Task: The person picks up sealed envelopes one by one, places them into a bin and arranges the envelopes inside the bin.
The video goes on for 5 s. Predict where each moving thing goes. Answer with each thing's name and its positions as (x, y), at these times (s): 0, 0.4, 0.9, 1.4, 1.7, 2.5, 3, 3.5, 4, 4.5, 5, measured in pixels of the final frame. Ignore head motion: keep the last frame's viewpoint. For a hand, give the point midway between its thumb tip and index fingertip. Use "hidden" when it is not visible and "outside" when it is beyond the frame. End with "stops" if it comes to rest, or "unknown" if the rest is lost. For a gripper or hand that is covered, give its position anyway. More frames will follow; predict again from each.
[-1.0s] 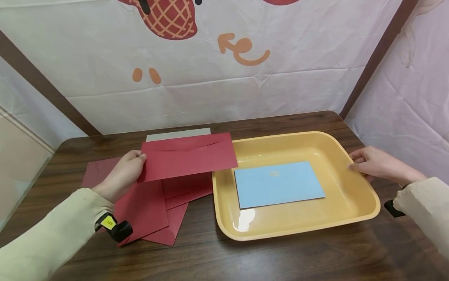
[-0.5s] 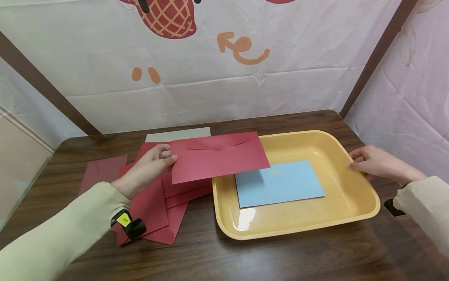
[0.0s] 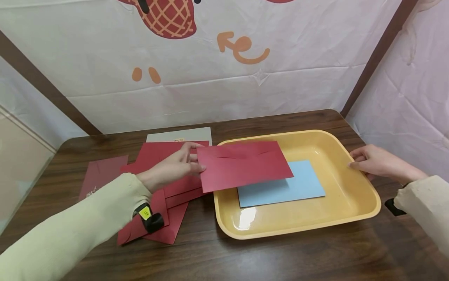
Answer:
red envelope with curved flap: (244, 165) (266, 172) (277, 174) (279, 178) (279, 180) stops
plain red envelope: (154, 205) (154, 205) (154, 205) (154, 205) (154, 205) (154, 205) (154, 205) (154, 205) (143, 201) (143, 203) (147, 194)
left hand: (195, 156) (220, 158) (236, 161) (233, 167) (230, 166) (229, 171) (208, 154) (167, 166) (137, 179) (138, 182) (154, 177)

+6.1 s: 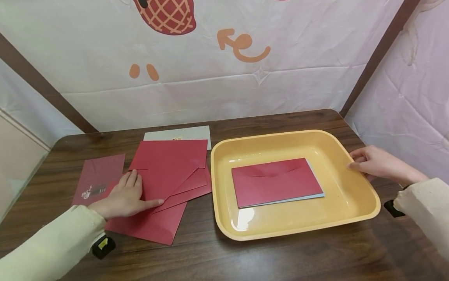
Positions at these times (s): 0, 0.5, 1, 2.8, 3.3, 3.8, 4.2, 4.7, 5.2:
plain red envelope: (154, 186) (160, 185) (161, 187) hidden hidden (161, 163) (179, 167) (207, 171) (238, 173)
left hand: (142, 188) (146, 184) (132, 175) unknown

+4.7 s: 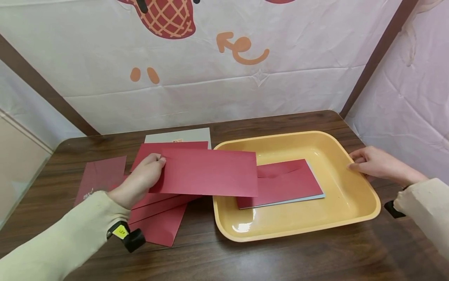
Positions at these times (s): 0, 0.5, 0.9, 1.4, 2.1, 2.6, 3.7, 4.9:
plain red envelope: (207, 173) (238, 175) (259, 175) (273, 177) (276, 182) stops
left hand: (157, 162) (189, 166) (211, 166) (228, 170) (226, 168) (226, 169) (203, 155) (136, 188)

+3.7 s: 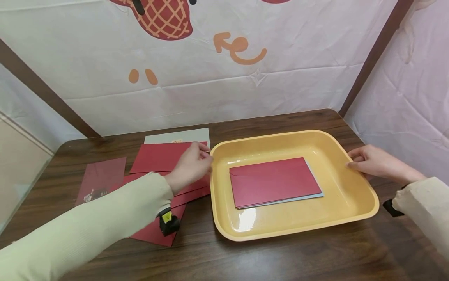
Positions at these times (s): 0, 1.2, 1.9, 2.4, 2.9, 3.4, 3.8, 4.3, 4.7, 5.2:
plain red envelope: (186, 190) (159, 190) (161, 191) (160, 191) (162, 188) (165, 187) (166, 186) (168, 182) (167, 186) (167, 186)
plain red envelope: (166, 157) (166, 157) (166, 157) (166, 157) (170, 151) (181, 148) (182, 147) (191, 146) stops
bright red envelope: (153, 233) (153, 233) (153, 233) (153, 233) (128, 217) (128, 219) (124, 210) (127, 200) (128, 179) (127, 181)
plain red envelope: hidden (194, 183) (194, 183) (194, 183) (194, 183) (194, 183) (194, 183) (192, 186) (179, 202) (182, 202)
left hand: (201, 155) (135, 189) (136, 187) (162, 187) (164, 189) (158, 186) (160, 188) (160, 186) (157, 190) (154, 189)

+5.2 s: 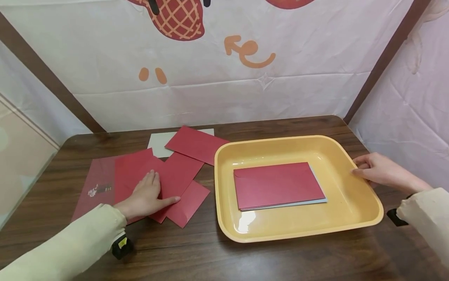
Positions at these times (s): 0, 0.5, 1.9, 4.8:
plain red envelope: (173, 184) (172, 184) (168, 185) (184, 164)
bright red envelope: (133, 178) (133, 178) (143, 166) hidden
plain red envelope: (187, 201) (186, 201) (156, 212) (167, 200)
left hand: (159, 186) (157, 190) (132, 191) (138, 163)

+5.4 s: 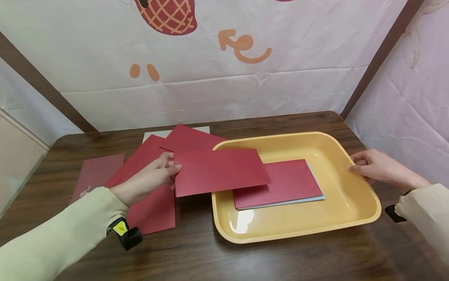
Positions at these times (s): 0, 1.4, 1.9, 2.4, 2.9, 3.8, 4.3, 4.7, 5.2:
plain red envelope: (220, 171) (272, 177) (274, 180) stops
left hand: (171, 161) (227, 163) (225, 168) (226, 171) (227, 175) (201, 154) (159, 177) (147, 185) (148, 188)

